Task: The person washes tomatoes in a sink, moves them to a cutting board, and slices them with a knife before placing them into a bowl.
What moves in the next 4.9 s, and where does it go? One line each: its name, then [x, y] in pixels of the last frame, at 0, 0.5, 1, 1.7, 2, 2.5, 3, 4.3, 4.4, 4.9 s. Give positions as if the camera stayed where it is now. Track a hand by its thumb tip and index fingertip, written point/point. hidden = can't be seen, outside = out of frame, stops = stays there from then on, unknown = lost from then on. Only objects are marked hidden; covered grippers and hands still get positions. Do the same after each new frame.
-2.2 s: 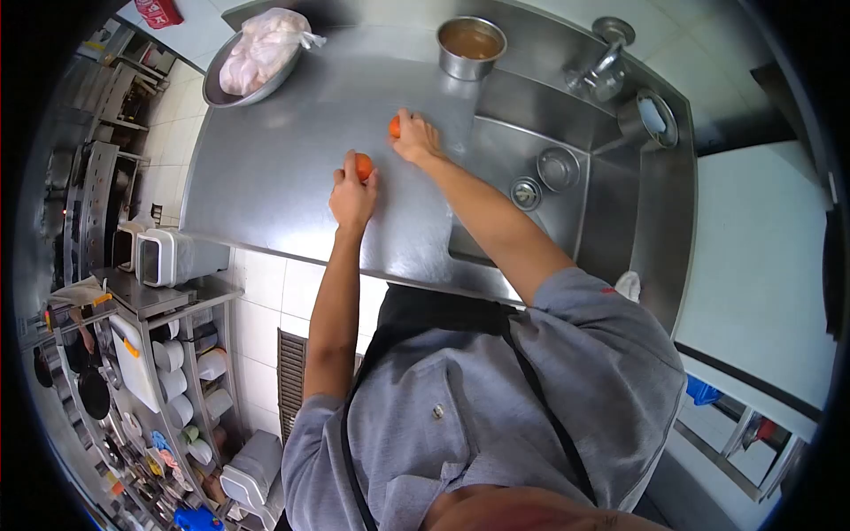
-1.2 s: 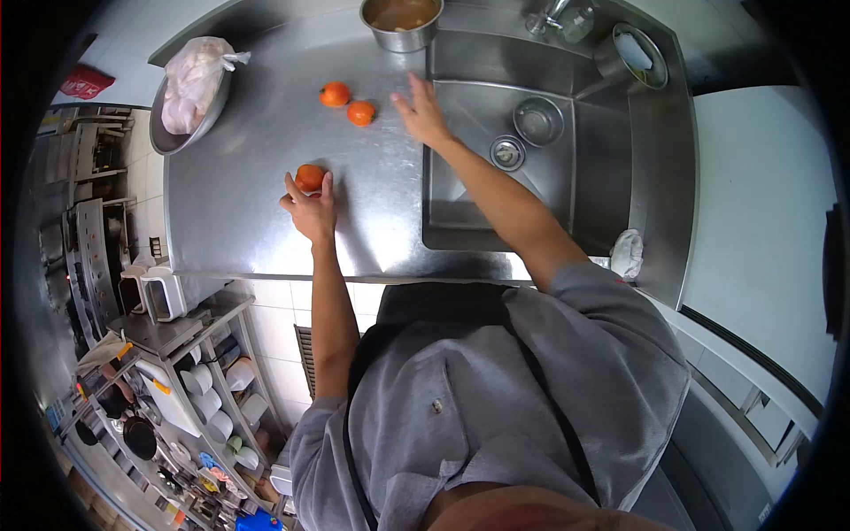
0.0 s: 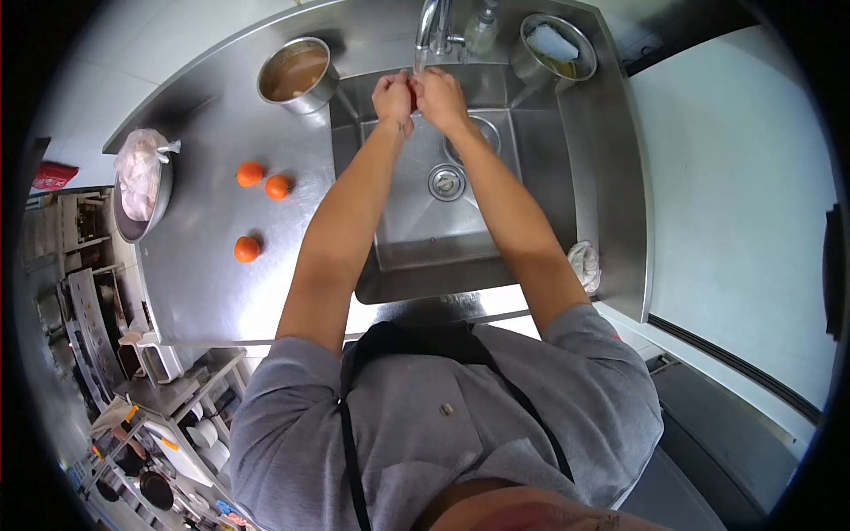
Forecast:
orange-red tomato: [247, 248] [247, 248] [247, 248] [247, 248] [247, 248] [247, 248] [247, 248] [247, 248] [247, 248] [236, 219]
red tomato: [413, 96] [344, 154] [291, 251] stops
orange tomato: [278, 187] [278, 187] [278, 187] [395, 92] [417, 93] [314, 173] [289, 198] stops
orange tomato: [250, 174] [250, 174] [250, 174] [250, 174] [250, 174] [250, 174] [245, 163] [277, 151] [267, 162] [264, 175]
left hand: [402, 66]/[405, 73] [362, 146]/[357, 144] [280, 205]/[266, 193] [385, 70]/[403, 77] [415, 69]/[424, 81] [331, 171]/[318, 160] [255, 147]/[239, 170] [294, 140]/[275, 135] [280, 148]/[264, 148] [251, 212]/[225, 215]
right hand: [413, 79]/[413, 75] [422, 127]/[417, 126] [314, 191]/[318, 192] [401, 89]/[402, 83] [421, 81]/[422, 76] [432, 94]/[429, 93] [409, 120]/[410, 124] [445, 141]/[446, 140] [440, 142]/[438, 141] [428, 148]/[423, 145]

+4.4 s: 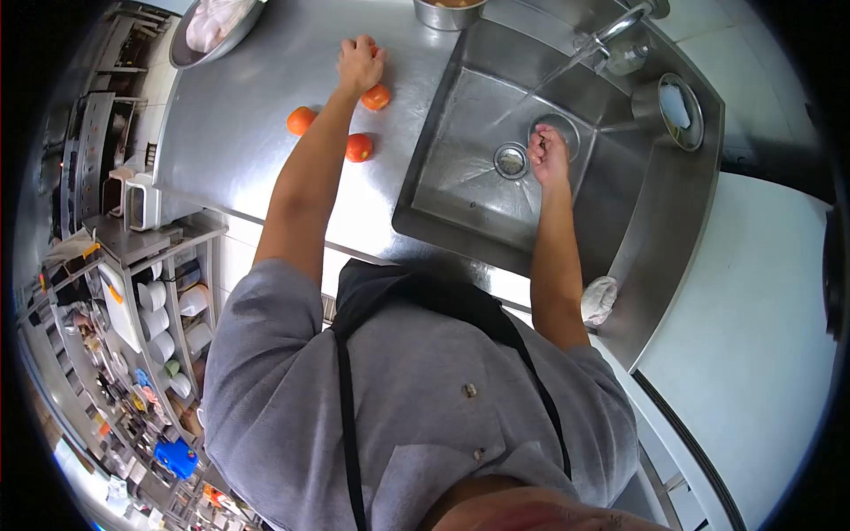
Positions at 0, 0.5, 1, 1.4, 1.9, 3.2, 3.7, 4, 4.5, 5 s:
orange-red tomato: [301, 121] [313, 88] [544, 68] [551, 71] [340, 69] hidden [227, 304] [184, 330] [163, 365] [126, 351]
red tomato: [359, 147] [359, 147] [359, 147] [359, 147] [359, 147] [364, 135] [207, 280] [168, 314] [156, 364] [123, 344]
orange tomato: [372, 52] [364, 61] [364, 61] [364, 61] [364, 61] [371, 89] [438, 135] [185, 185] [84, 242] [96, 276]
left hand: [391, 47]/[372, 39] [331, 89]/[300, 79] [540, 81]/[554, 50] [561, 53]/[562, 54] [359, 41]/[357, 42] [363, 142]/[345, 132] [221, 282]/[227, 256] [168, 311]/[175, 297] [153, 359]/[156, 356] [120, 343]/[122, 342]
right hand: [543, 127]/[542, 124] [534, 126]/[531, 120] [550, 63]/[550, 58] [569, 60]/[563, 59] [592, 59]/[601, 62] [352, 102]/[373, 78] [425, 109]/[437, 114] [175, 178]/[192, 157] [86, 249]/[82, 238] [99, 279]/[97, 270]

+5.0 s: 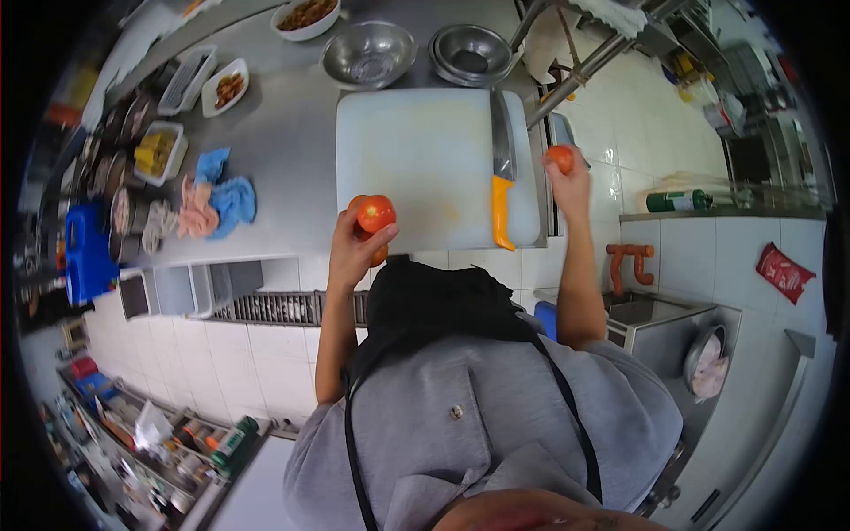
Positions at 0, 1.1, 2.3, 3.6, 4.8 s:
orange-red tomato: [377, 252] [365, 100] hidden [421, 182] [409, 195]
red tomato: [375, 212] [362, 71] [345, 62] hidden hidden
orange tomato: [559, 159] [353, 47] hidden hidden hidden
knife with orange handle: [503, 170] [503, 170] [503, 170] [512, 229] [430, 227]
small steel bowl: hidden hidden [466, 45] [275, 162] [275, 162]
steel bowl: [470, 53] [472, 56] [519, 39] hidden hidden
left hand: [392, 224]/[374, 203] [378, 70]/[368, 63] [433, 30]/[423, 30] [431, 191]/[423, 166] [404, 201]/[397, 181]
right hand: [544, 156]/[556, 148] [501, 58]/[516, 54] [543, 39]/[553, 39] [522, 232]/[524, 234] [436, 252]/[443, 240]

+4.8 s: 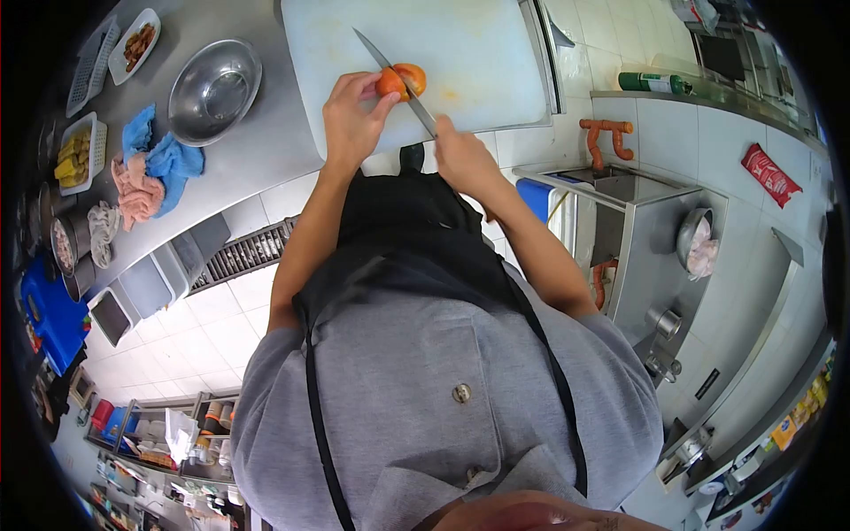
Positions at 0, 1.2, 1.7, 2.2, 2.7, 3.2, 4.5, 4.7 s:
orange-red tomato: [400, 82] [389, 97] [383, 105] [383, 102] [376, 111] [374, 113] [382, 119] [386, 118]
knife with orange handle: [425, 117] [466, 131] [491, 157] [461, 135] [479, 155] [458, 144] [443, 140] [461, 141]
left hand: [394, 90]/[381, 68] [400, 106]/[373, 79] [392, 116]/[371, 91] [389, 115]/[369, 95] [384, 124]/[362, 96] [383, 126]/[361, 100] [357, 117]/[361, 111] [367, 121]/[370, 113]
right hand: [439, 143]/[444, 129] [464, 153]/[464, 142] [494, 183]/[496, 171] [470, 165]/[466, 153] [488, 184]/[491, 172] [456, 162]/[459, 152] [443, 156]/[447, 146] [463, 163]/[466, 153]

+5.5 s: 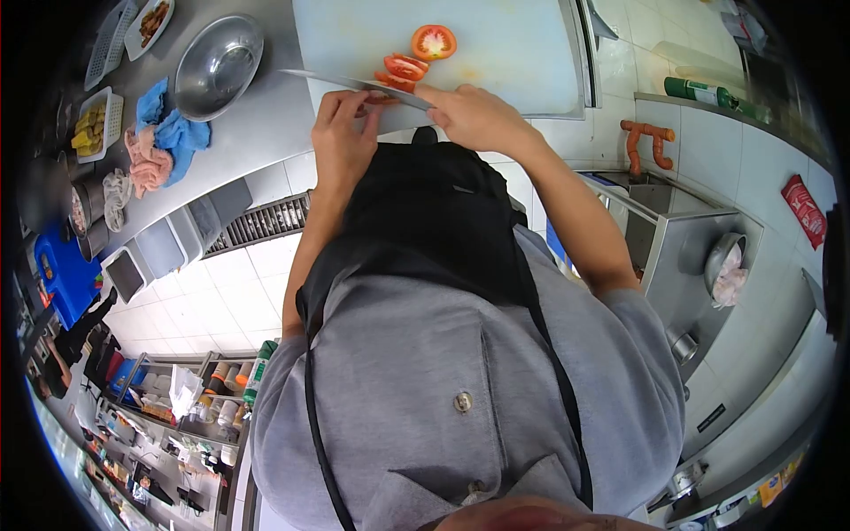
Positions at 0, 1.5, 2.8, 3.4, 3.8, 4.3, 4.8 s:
orange-red tomato: [386, 90] [404, 57] [456, 26] [466, 53] [463, 54] [458, 63] [449, 63]
knife with orange handle: [409, 98] [467, 131] [542, 130] [510, 122] [514, 132] [516, 139] [498, 120]
left hand: [375, 103]/[370, 91] [427, 55]/[398, 27] [438, 32]/[472, 14] [467, 60]/[455, 35] [451, 41]/[442, 32] [451, 47]/[449, 36] [441, 50]/[436, 42]
right hand: [436, 109]/[426, 93] [475, 135]/[464, 138] [540, 136]/[530, 133] [521, 164]/[530, 157] [532, 172]/[537, 165] [534, 177]/[541, 171] [516, 151]/[521, 143]

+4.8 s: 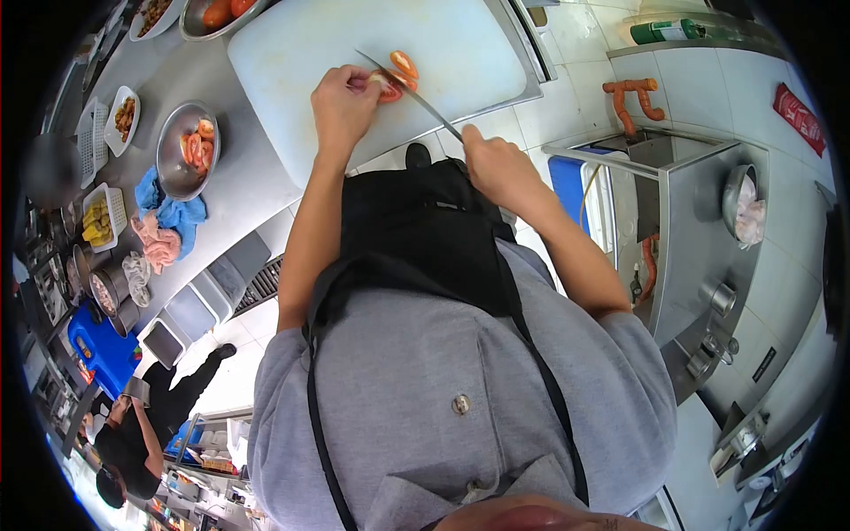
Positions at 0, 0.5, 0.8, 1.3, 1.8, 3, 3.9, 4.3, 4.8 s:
orange-red tomato: [386, 88] [381, 89] [377, 89] [384, 94] [377, 99] [400, 91] [209, 147] [145, 185] [145, 185]
orange tomato: [216, 13] [216, 13] [216, 13] [216, 13] [216, 13] [216, 13] [216, 13] [219, 9] [290, 30]
knife with orange handle: [448, 126] [461, 145] [440, 123] [462, 141] [461, 137] [491, 121] [236, 154] [376, 92] [486, 128]
left hand: [374, 78]/[368, 72] [370, 80]/[365, 75] [367, 78]/[361, 71] [368, 84]/[369, 77] [364, 91]/[366, 84] [385, 87]/[369, 70] [163, 131]/[150, 131] [217, 11]/[211, 0] [306, 28]/[274, 21]
right hand: [474, 150]/[477, 141] [492, 173]/[493, 165] [467, 143]/[466, 134] [488, 165]/[494, 157] [479, 157]/[488, 151] [494, 119]/[486, 128] [243, 152]/[258, 152] [381, 100]/[384, 107] [488, 138]/[489, 148]

